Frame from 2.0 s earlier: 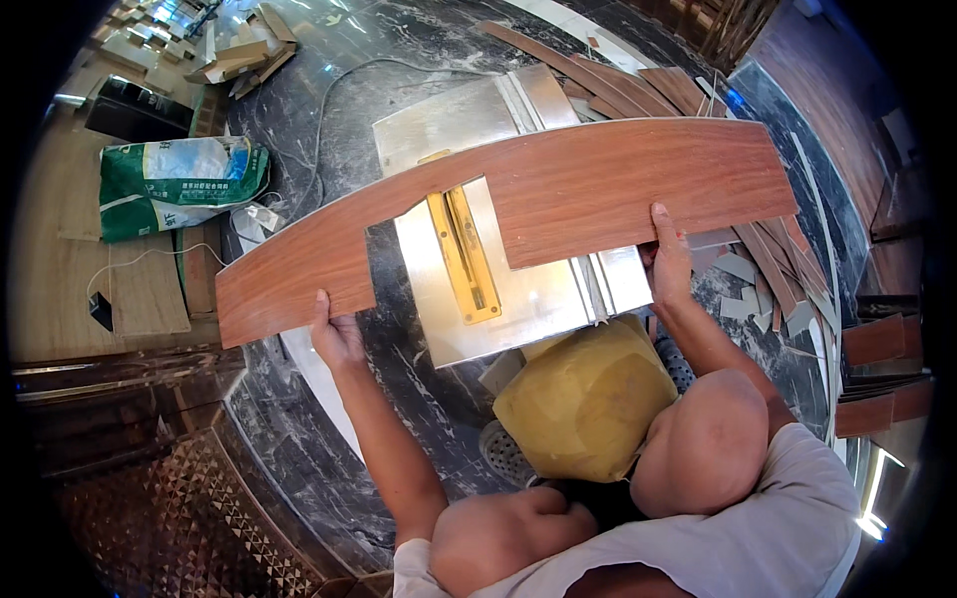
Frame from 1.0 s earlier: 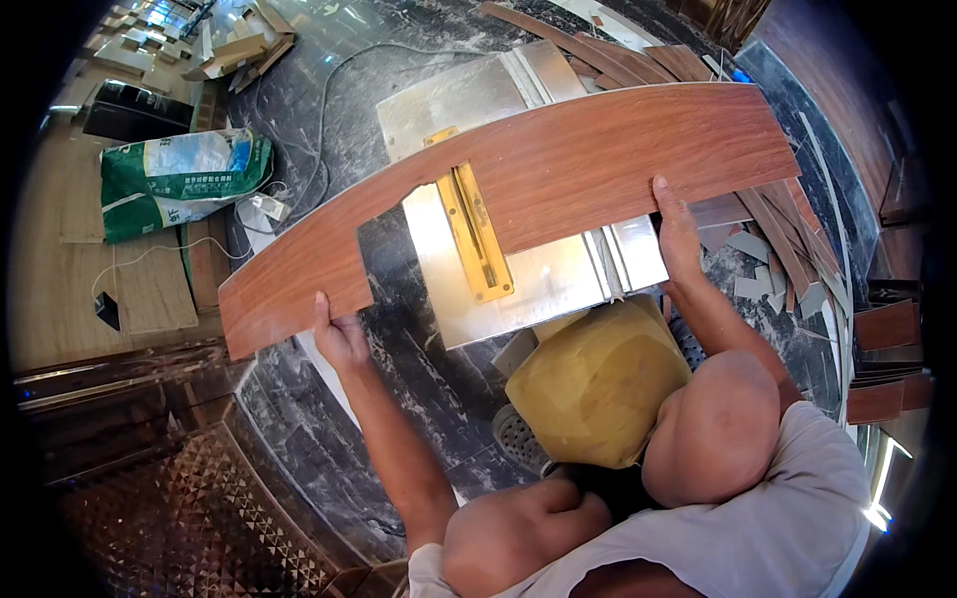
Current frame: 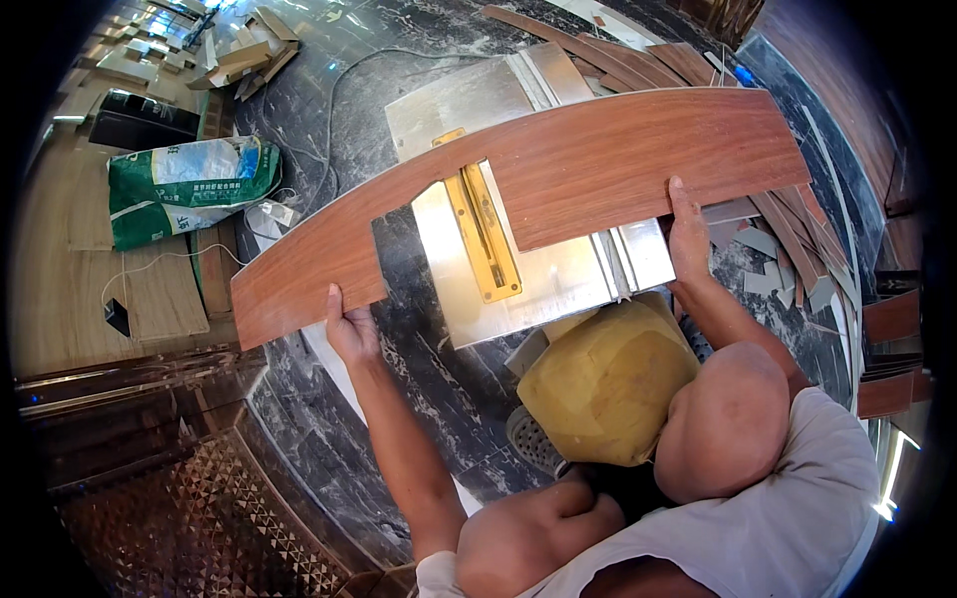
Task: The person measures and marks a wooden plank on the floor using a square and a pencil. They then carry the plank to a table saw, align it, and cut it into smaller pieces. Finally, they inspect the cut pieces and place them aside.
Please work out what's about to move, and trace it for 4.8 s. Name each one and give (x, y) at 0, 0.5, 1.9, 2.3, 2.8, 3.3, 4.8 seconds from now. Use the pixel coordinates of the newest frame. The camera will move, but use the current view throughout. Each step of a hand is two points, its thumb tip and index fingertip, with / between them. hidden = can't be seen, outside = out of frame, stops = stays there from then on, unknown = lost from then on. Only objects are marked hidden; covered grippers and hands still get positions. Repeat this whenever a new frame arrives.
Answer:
right hand: (678, 178)/(654, 182) (679, 181)/(660, 183) (694, 188)/(682, 187) (689, 187)/(678, 186) (669, 186)/(648, 194) (658, 184)/(641, 193) (656, 185)/(640, 204)

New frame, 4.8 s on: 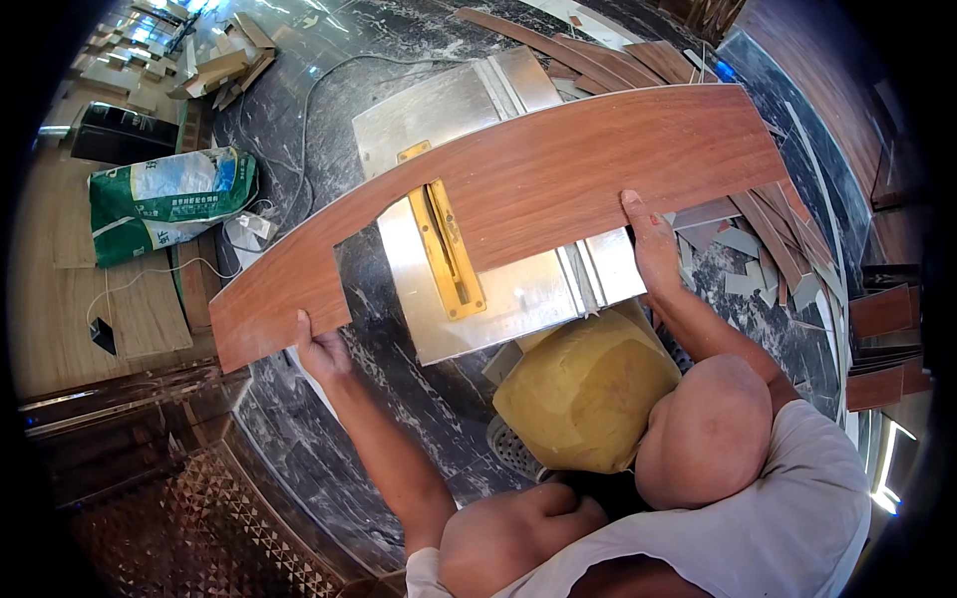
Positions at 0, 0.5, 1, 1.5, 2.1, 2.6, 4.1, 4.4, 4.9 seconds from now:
notched reddish-brown wooden plank: (467, 164) (462, 166) (483, 161) (489, 155) (478, 162) (475, 162) (456, 165) (486, 153) (519, 138)
left hand: (300, 313)/(293, 299) (300, 317)/(292, 302) (308, 307)/(302, 292) (313, 295)/(306, 281) (308, 305)/(299, 292) (304, 308)/(298, 297) (299, 317)/(292, 303) (312, 297)/(306, 283) (336, 277)/(328, 265)
right hand: (632, 191)/(615, 211) (625, 191)/(609, 209) (658, 187)/(631, 192) (673, 191)/(650, 192) (658, 192)/(637, 192) (641, 194)/(619, 204) (631, 190)/(611, 201) (664, 186)/(647, 189) (695, 175)/(687, 175)

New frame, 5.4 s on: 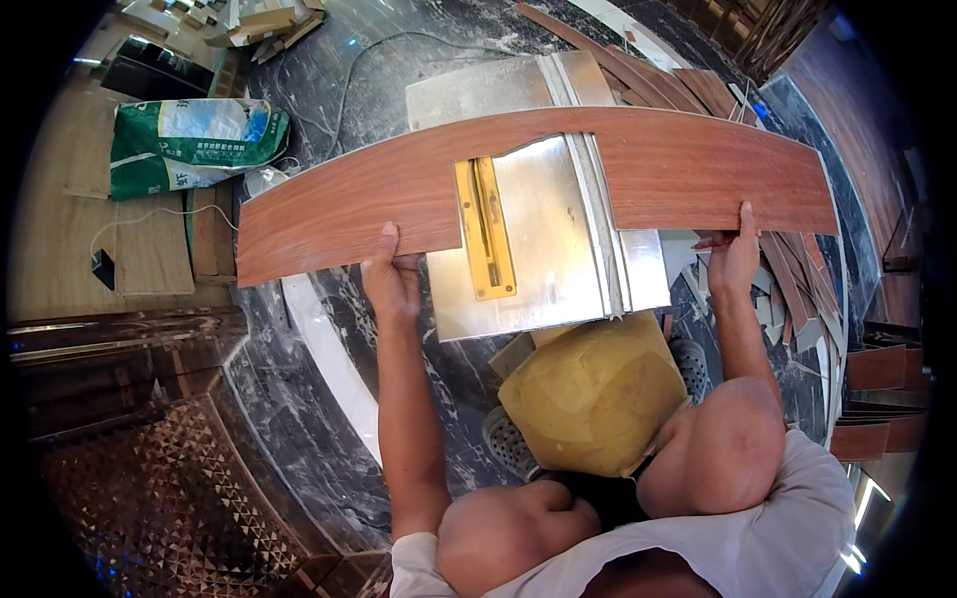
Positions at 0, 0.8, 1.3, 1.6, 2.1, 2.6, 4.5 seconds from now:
notched reddish-brown wooden plank: (606, 133) (509, 131) (507, 89) (212, 90) hidden hidden hidden
red pencil: (707, 244) (629, 26) outside outside hidden hidden hidden
left hand: (389, 229)/(378, 216) (261, 253)/(254, 244) (255, 251)/(247, 243) (234, 109)/(279, 133) unknown
right hand: (749, 205)/(740, 197) outside/(617, 21) (543, 41)/(551, 53) outside unknown

